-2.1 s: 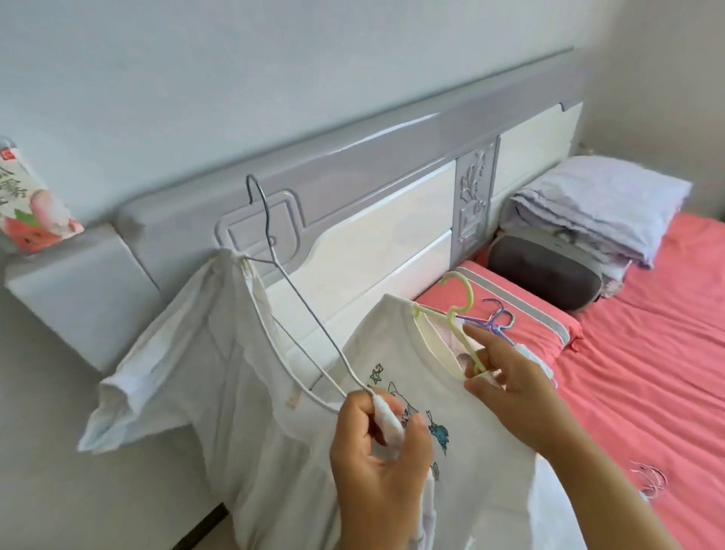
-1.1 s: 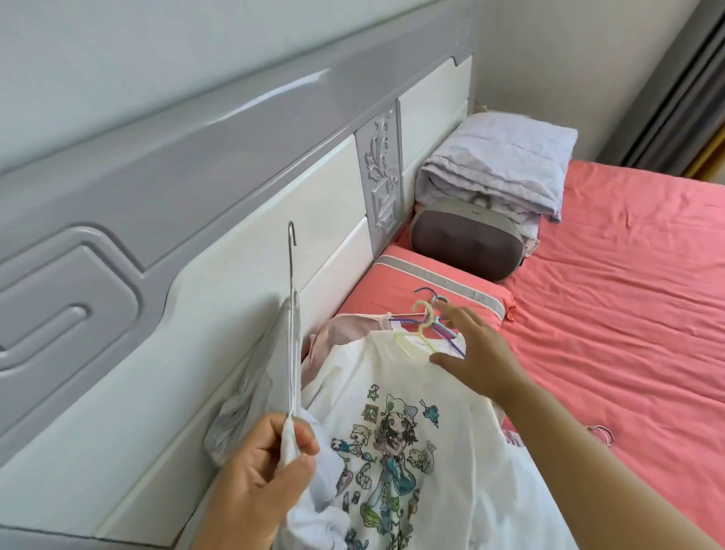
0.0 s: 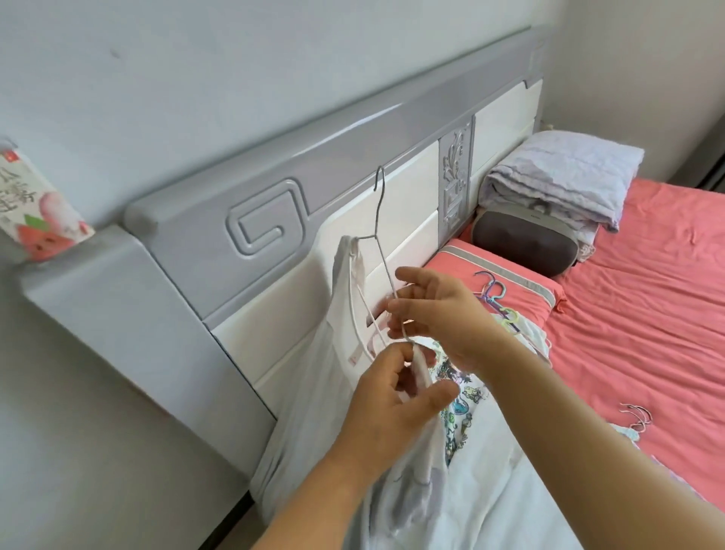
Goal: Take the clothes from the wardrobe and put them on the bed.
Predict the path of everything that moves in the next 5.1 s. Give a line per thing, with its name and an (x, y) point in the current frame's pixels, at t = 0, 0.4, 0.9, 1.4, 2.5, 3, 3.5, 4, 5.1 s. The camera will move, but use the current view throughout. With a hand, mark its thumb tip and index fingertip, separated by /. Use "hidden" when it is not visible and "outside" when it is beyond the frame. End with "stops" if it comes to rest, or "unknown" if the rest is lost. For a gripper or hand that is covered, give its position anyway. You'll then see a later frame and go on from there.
white dress on wire hanger: (328, 437) (449, 494) outside outside outside outside outside outside hidden
left hand: (463, 386)/(439, 367) (459, 356)/(439, 312) (639, 399)/(548, 398) outside/(617, 448) (584, 432)/(571, 397) (581, 454)/(574, 417) (635, 468)/(626, 445) outside unknown
right hand: (389, 306)/(392, 271) (512, 394)/(537, 368) outside outside (677, 489)/(694, 473) (646, 500)/(659, 481) (698, 509)/(710, 496) outside unknown

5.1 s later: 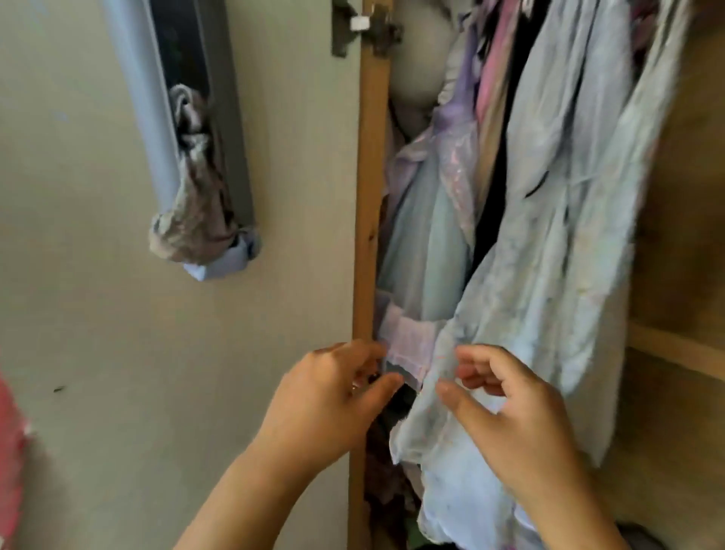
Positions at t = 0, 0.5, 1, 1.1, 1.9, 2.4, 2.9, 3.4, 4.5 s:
pastel floral dress on green hanger: (606, 249) (606, 249) (606, 249) (606, 249) (660, 78) (675, 66) (693, 63) (699, 64) (714, 49)
left hand: (409, 375)/(396, 352) (578, 151)/(573, 127) outside outside outside outside outside outside outside
right hand: (432, 393)/(444, 364) (584, 171)/(614, 139) outside outside outside outside outside outside outside

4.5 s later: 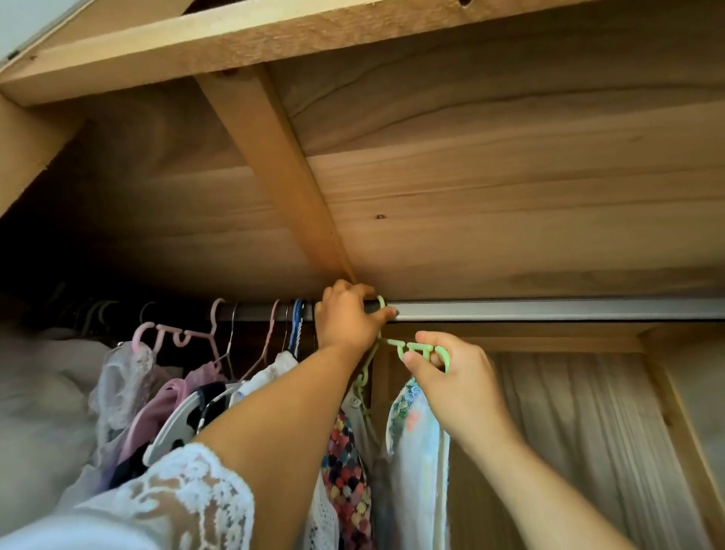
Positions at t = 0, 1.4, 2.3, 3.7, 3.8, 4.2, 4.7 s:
pastel floral dress on green hanger: (416, 471) outside hidden hidden hidden hidden hidden
left hand: (394, 301)/(373, 286) (497, 374)/(469, 381) unknown
right hand: (407, 345)/(413, 322) (557, 516)/(572, 491) unknown

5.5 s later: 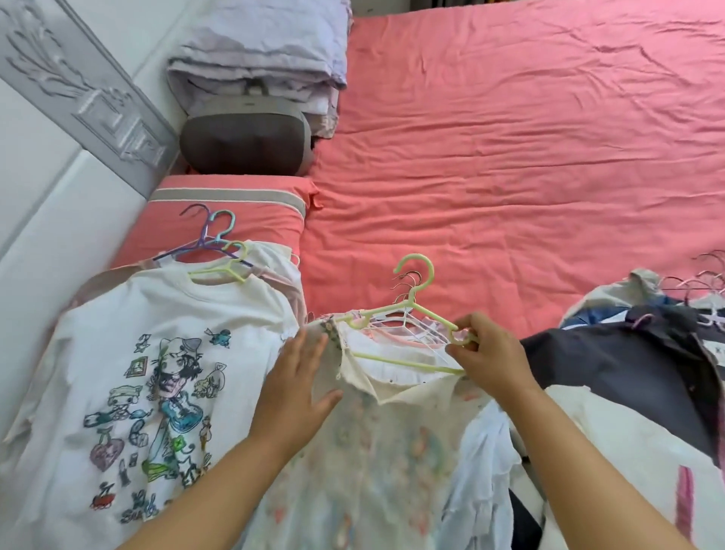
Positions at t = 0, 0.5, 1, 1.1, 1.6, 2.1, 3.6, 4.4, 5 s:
pastel floral dress on green hanger: (374, 465) (378, 452) (354, 505) (354, 505) (354, 505) (354, 505) hidden hidden hidden
left hand: (346, 388)/(318, 328) (353, 376)/(337, 333) (348, 401)/(346, 390) (334, 437)/(335, 425) outside unknown
right hand: (449, 346)/(452, 332) (413, 367)/(424, 336) (418, 405)/(424, 383) (413, 442)/(419, 417) outside unknown

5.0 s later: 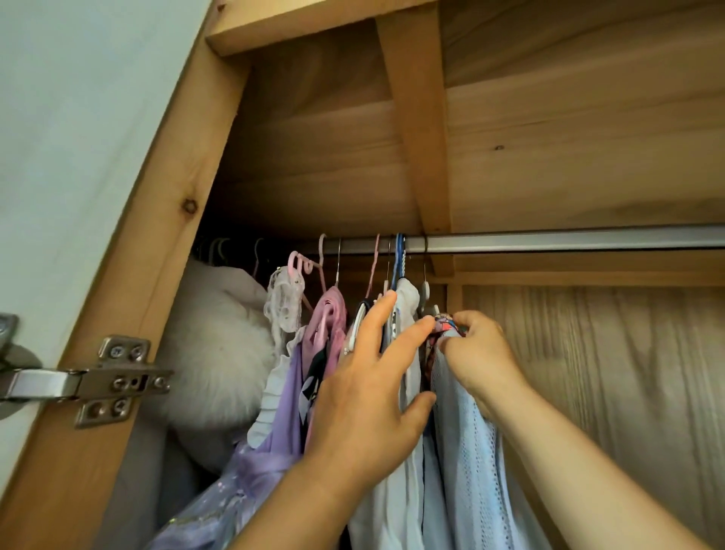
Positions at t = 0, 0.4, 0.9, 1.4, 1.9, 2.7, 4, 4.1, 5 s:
pale blue jacket with multicolored lining on white hanger: (470, 454) (493, 466) outside hidden hidden hidden hidden hidden hidden
left hand: (438, 395)/(436, 312) (442, 393)/(439, 322) (552, 501)/(538, 436) outside/(644, 537) unknown
right hand: (441, 336)/(435, 322) (453, 338)/(454, 316) (613, 465)/(626, 403) unknown

